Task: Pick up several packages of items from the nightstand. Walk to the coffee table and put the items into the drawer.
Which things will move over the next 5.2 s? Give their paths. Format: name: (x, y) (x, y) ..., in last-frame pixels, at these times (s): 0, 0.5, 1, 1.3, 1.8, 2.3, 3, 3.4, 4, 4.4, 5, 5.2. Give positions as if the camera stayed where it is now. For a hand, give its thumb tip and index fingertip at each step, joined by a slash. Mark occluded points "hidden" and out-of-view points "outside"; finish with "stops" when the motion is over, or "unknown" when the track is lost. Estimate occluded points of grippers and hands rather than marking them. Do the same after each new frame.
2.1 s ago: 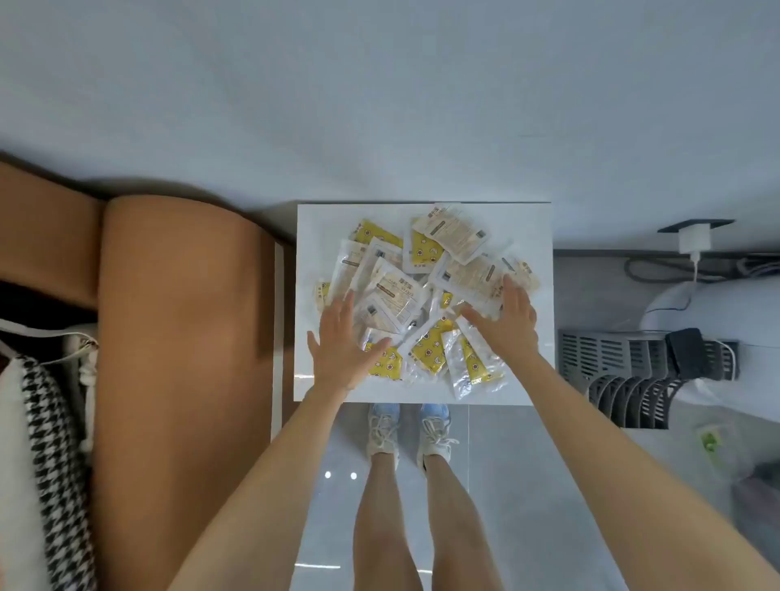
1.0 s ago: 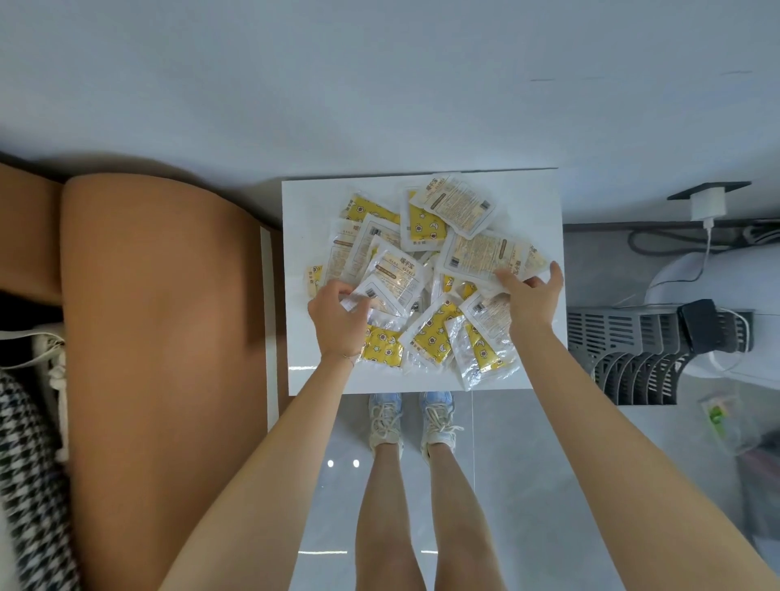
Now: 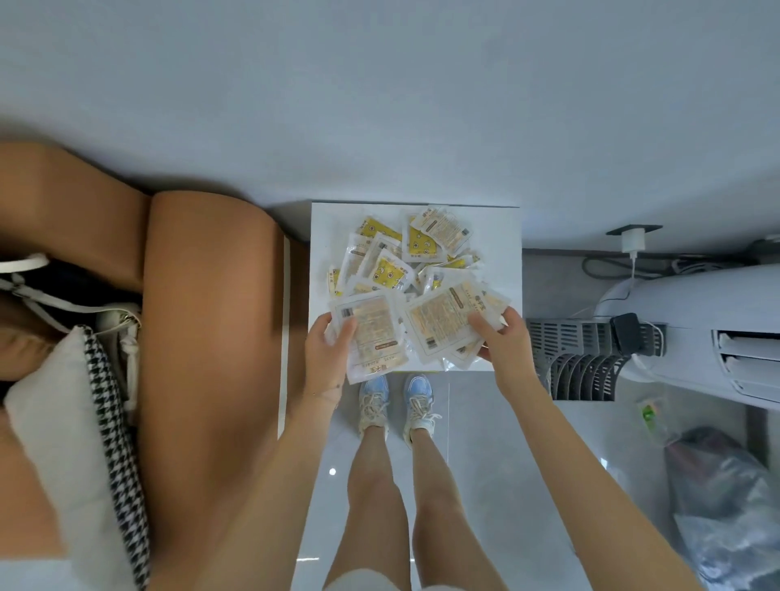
bunch of beige-backed packets: (372, 331) (349, 373) (249, 543) outside outside outside outside outside outside outside outside outside
bunch of beige-backed packets: (448, 317) (456, 350) (349, 456) outside outside outside outside outside outside outside outside outside
left hand: (355, 319)/(353, 316) (334, 374)/(319, 353) (228, 564)/(212, 550) outside outside outside outside outside outside outside outside outside
right hand: (471, 315)/(478, 307) (482, 348)/(487, 326) (364, 454)/(357, 428) outside outside outside outside outside outside outside outside outside

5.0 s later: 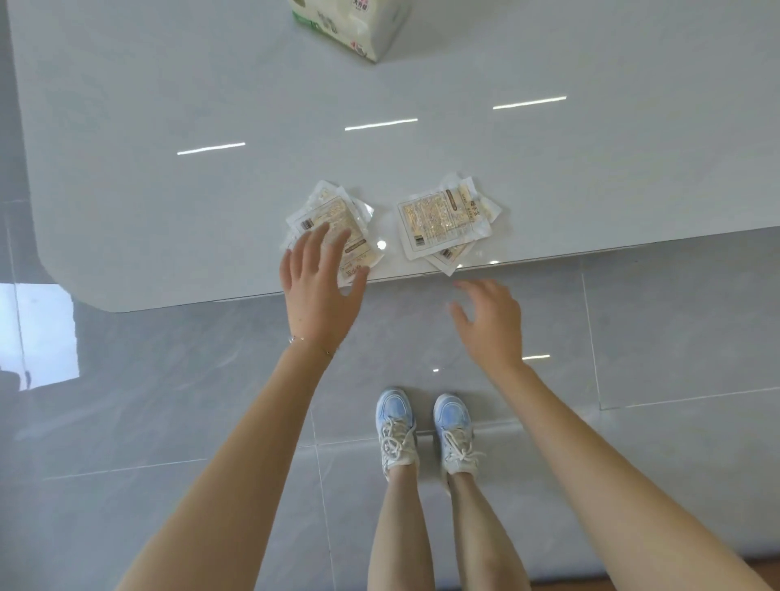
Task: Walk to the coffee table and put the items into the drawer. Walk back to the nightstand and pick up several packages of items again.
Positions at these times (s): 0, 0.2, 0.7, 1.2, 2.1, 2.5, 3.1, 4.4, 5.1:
bunch of beige-backed packets: (334, 228) (334, 228) (334, 228) (334, 228) (334, 228) (338, 233) (359, 280) (342, 321) (342, 321)
bunch of beige-backed packets: (445, 219) (445, 219) (445, 219) (445, 219) (445, 219) (435, 223) (456, 280) (385, 356) hidden
white drawer with wood-grain bottom: hidden (442, 270) (451, 275) (456, 316) (441, 326) stops
left hand: (363, 266)/(345, 234) (377, 291)/(356, 250) (373, 295)/(346, 257) (372, 302)/(346, 263) (335, 241)/(289, 204) (351, 254)/(286, 229) (348, 298)/(335, 289) (303, 383)/(258, 326) outside
right hand: (450, 302)/(458, 284) (425, 308)/(425, 282) (407, 340)/(410, 299) (424, 409)/(425, 369) (434, 269)/(440, 226) (437, 227)/(469, 181) (466, 288)/(469, 272) (374, 389)/(391, 310) outside

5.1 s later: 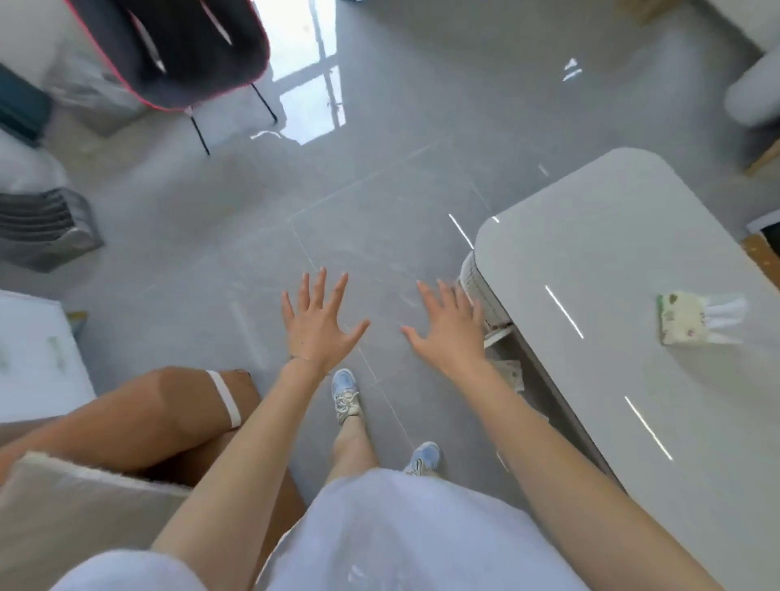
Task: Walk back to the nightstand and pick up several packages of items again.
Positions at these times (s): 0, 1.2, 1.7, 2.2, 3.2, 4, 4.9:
left hand: (367, 317)/(343, 270) outside outside outside outside outside outside
right hand: (405, 323)/(424, 278) outside outside outside outside outside outside

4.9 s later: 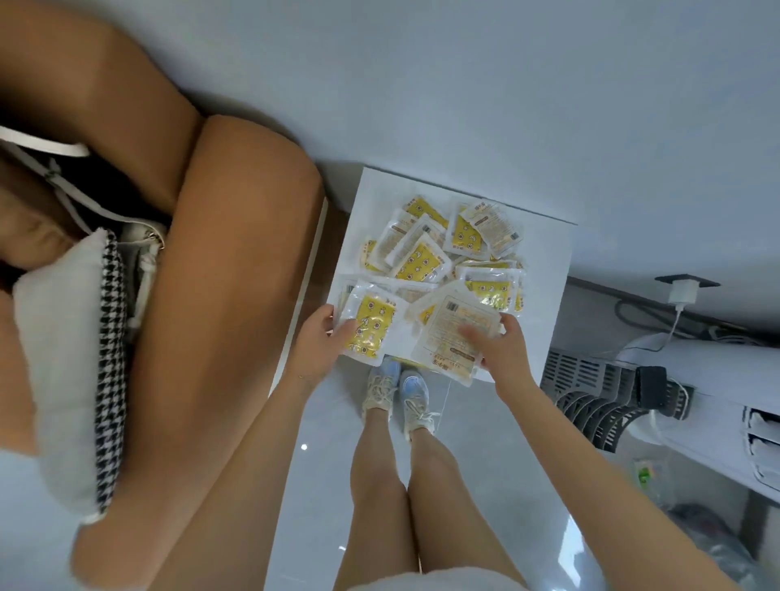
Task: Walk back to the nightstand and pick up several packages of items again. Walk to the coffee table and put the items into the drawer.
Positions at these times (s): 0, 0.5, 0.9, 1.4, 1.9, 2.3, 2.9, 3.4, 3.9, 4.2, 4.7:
bunch of yellow and white packets: (369, 323) (211, 448) outside outside outside outside outside outside outside outside outside
bunch of beige and yellow packets: (455, 331) (332, 408) outside outside outside outside outside outside outside outside outside
left hand: (357, 323)/(354, 326) (180, 475)/(183, 455) outside outside outside outside outside outside outside outside outside
right hand: (460, 326)/(480, 315) (327, 402)/(343, 370) outside/(117, 564) outside outside outside outside outside outside outside outside

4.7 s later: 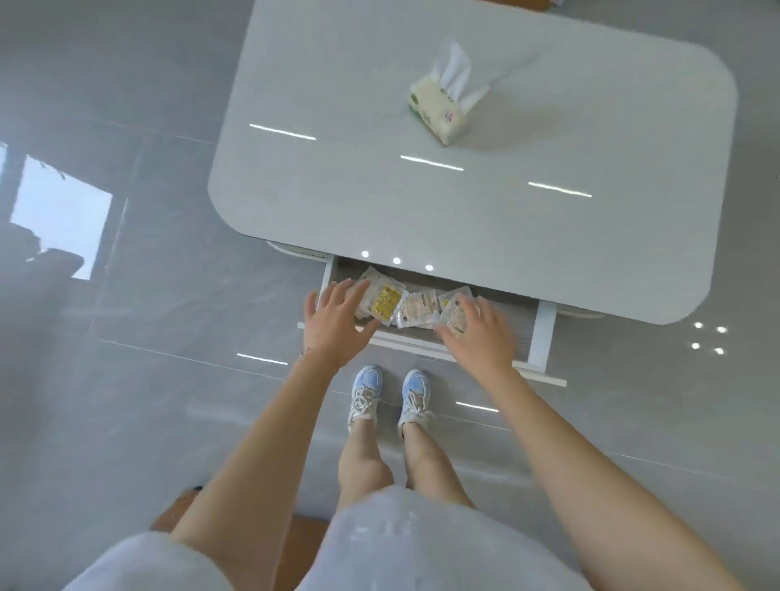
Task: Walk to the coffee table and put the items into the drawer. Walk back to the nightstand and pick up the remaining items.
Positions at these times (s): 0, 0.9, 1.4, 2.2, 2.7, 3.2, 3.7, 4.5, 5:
left hand: (378, 315)/(366, 276) outside outside outside outside outside outside outside outside
right hand: (437, 322)/(462, 292) outside outside outside outside outside outside outside outside

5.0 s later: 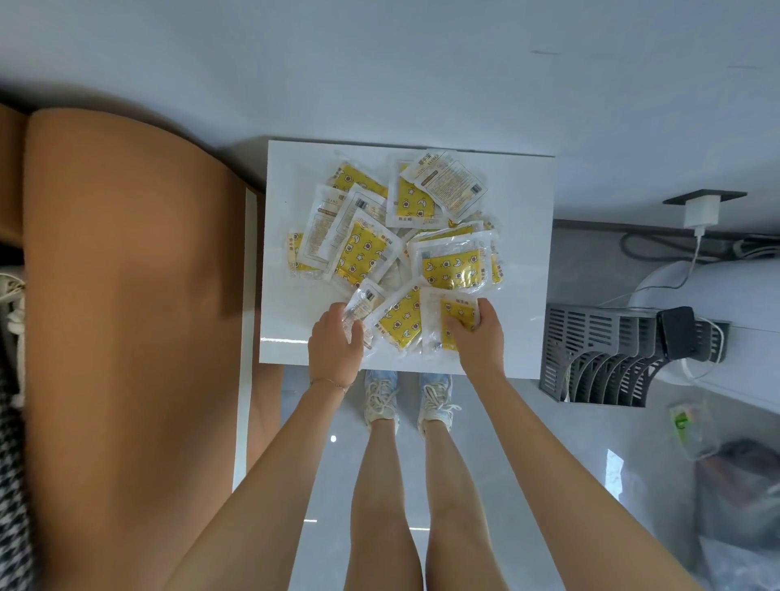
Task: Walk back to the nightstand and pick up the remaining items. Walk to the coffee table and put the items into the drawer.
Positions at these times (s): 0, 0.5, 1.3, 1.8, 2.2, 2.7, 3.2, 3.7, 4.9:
bunch of yellow patterned packets: (383, 313) (397, 315) (401, 322) (320, 331) (164, 466) outside outside outside outside
bunch of yellow patterned packets: (452, 322) (463, 321) (488, 347) (436, 310) (306, 356) outside outside outside outside
left hand: (358, 320)/(349, 310) (381, 312)/(367, 311) (393, 321)/(378, 329) (309, 341)/(292, 325) (134, 503)/(117, 480) outside outside outside outside
right hand: (448, 319)/(456, 311) (461, 313)/(471, 316) (486, 338)/(493, 325) (435, 321)/(443, 305) (288, 377)/(324, 343) outside outside outside outside

